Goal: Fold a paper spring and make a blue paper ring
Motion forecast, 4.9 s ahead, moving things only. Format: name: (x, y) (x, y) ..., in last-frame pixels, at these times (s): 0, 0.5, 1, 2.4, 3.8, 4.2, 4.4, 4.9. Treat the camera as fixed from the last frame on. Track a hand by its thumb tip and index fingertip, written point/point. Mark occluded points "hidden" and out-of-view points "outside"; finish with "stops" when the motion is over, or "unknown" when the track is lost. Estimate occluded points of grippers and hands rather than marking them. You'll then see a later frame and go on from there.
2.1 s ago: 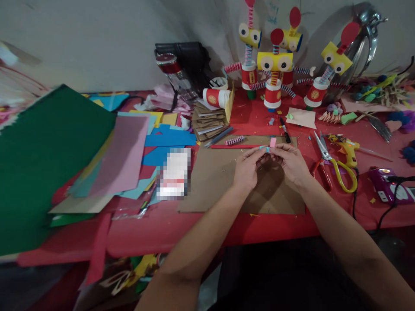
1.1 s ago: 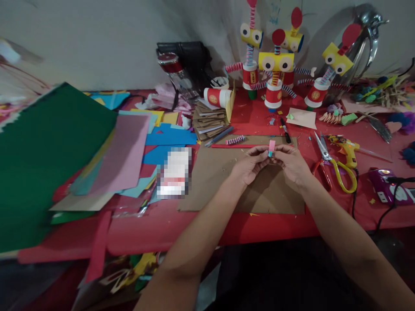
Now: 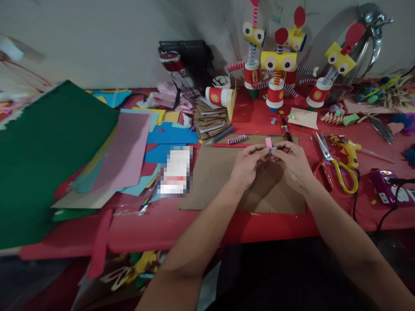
left hand: (271, 148)/(267, 148) (271, 149)/(268, 148) (278, 157)/(276, 147) (273, 152)/(267, 151) (273, 147)/(267, 147) stops

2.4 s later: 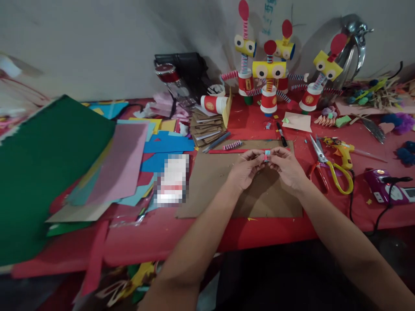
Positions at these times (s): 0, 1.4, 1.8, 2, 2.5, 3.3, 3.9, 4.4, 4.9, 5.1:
left hand: (268, 157)/(262, 155) (266, 152)/(261, 151) (267, 152)/(262, 152) (268, 152)/(265, 150) (266, 153)/(263, 151) (265, 153)/(263, 149) (266, 156)/(271, 152) (262, 154)/(267, 149) (266, 153)/(264, 150) (268, 154)/(265, 146)

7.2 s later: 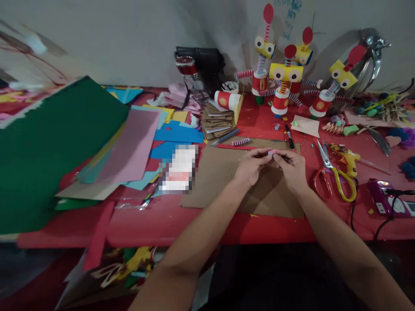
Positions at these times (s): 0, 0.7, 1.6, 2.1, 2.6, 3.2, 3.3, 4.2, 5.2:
yellow hot glue gun: (348, 157) (348, 157) (348, 157) (348, 157) (348, 155) (321, 157) (311, 159) (298, 158) (297, 157)
left hand: (272, 156)/(269, 149) (270, 155)/(269, 150) (266, 154)/(268, 142) (261, 153)/(264, 143) stops
right hand: (272, 154)/(271, 151) (272, 154)/(273, 150) (274, 153)/(270, 148) (303, 154)/(299, 147) (343, 162)/(350, 162) (309, 170)/(313, 166) (303, 173)/(305, 168) (294, 172)/(295, 164) (293, 173)/(295, 165)

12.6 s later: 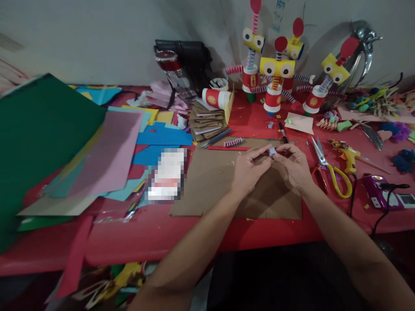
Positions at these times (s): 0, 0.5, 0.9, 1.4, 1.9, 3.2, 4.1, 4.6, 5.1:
pink and blue paper spring: (272, 152) (274, 153) (273, 155) (274, 157) (271, 158) (271, 160) (269, 162) (272, 158) (269, 152)
left hand: (273, 159)/(273, 145) (272, 160)/(274, 146) (272, 157)/(270, 149) (274, 158)/(272, 150) (270, 158)/(271, 149) (275, 159)/(270, 159) (272, 156)/(269, 157) (274, 162)/(281, 155) (272, 156)/(272, 149)
right hand: (272, 156)/(276, 151) (273, 157)/(270, 148) (272, 159)/(270, 154) (276, 159)/(270, 155) (268, 163)/(267, 154) (274, 160)/(264, 159) (270, 162)/(266, 158) (273, 158)/(268, 157) (280, 149)/(270, 156)

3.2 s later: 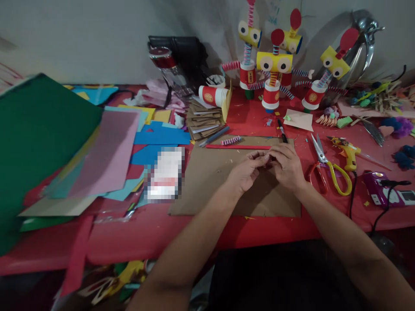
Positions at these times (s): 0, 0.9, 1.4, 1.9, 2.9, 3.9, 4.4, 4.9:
pink and blue paper spring: (269, 158) (268, 161) (270, 156) (267, 151) (264, 147) (268, 152) (281, 149) (273, 144)
red and pale blue striped paper spring: (231, 141) (231, 141) (231, 141) (231, 141) (231, 141) (231, 141) (232, 139) (252, 141)
left hand: (273, 157)/(269, 157) (271, 155)/(268, 155) (272, 160)/(279, 153) (270, 154)/(270, 148) (265, 147)/(260, 147) (269, 159)/(268, 151) (227, 143)/(227, 135) (244, 145)/(246, 133)
right hand: (272, 158)/(262, 157) (269, 160)/(264, 156) (271, 156)/(266, 155) (278, 148)/(268, 154) (271, 152)/(267, 157) (271, 154)/(270, 145) (281, 148)/(279, 141) (269, 149)/(269, 144)

